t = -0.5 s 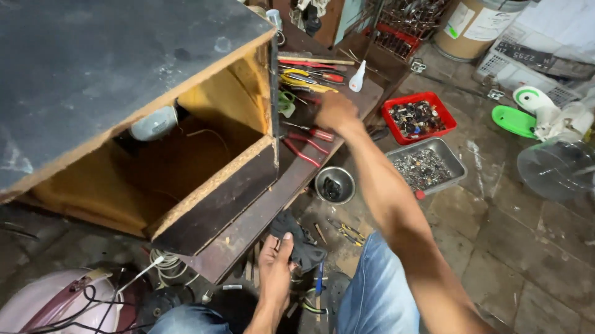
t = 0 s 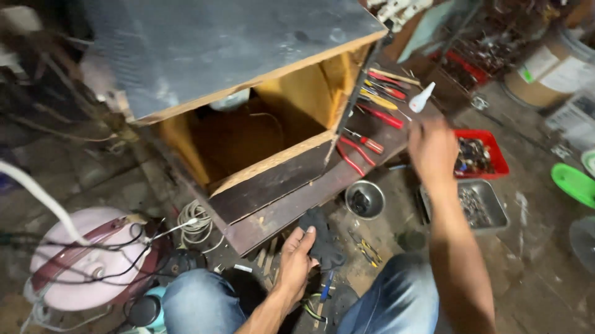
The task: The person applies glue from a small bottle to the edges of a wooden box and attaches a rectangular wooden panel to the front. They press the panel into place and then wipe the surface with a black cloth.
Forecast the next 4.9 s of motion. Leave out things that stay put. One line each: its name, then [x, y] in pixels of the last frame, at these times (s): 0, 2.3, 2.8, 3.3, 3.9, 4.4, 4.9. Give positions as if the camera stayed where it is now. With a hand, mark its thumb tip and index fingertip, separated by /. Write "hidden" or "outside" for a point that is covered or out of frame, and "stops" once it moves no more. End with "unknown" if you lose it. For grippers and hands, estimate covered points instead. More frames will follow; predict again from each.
black cloth: [321, 239] [357, 157] [357, 157] [357, 157] [357, 157] [410, 198] [324, 255]
dark rectangular wooden panel: hidden [424, 297] [421, 291] [406, 293] [328, 265] [316, 269] [314, 279]
right hand: [410, 126]/[413, 124] [417, 290]/[437, 330] [399, 304]/[444, 289] [398, 314]/[401, 271] [351, 173]/[377, 148] [403, 199]/[411, 200] [298, 234]/[304, 222]

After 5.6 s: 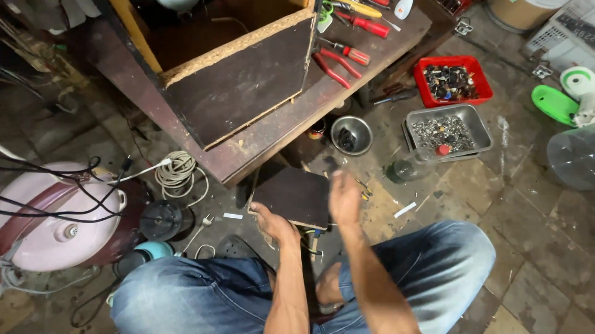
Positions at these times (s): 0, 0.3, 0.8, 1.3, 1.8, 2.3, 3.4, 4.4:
black cloth: [335, 190] [345, 190] [290, 214] [344, 190] [309, 175] [320, 202] [344, 224] [366, 230]
dark rectangular wooden panel: [293, 196] [299, 204] [297, 200] [305, 194] [307, 207] [304, 190] [292, 206] [310, 164]
left hand: [251, 198]/[265, 198] [252, 193]/[263, 202] [273, 179]/[284, 186] [308, 208]/[307, 197] [317, 231]/[311, 214] [273, 179]/[293, 180] [280, 201]/[282, 206] [255, 204]/[235, 176]
right hand: [336, 175]/[337, 174] [350, 175]/[356, 181] [289, 224]/[282, 201] [320, 174]/[327, 166] [300, 167]/[298, 154] [311, 192]/[314, 179] [346, 207]/[355, 193] [362, 166]/[379, 133]

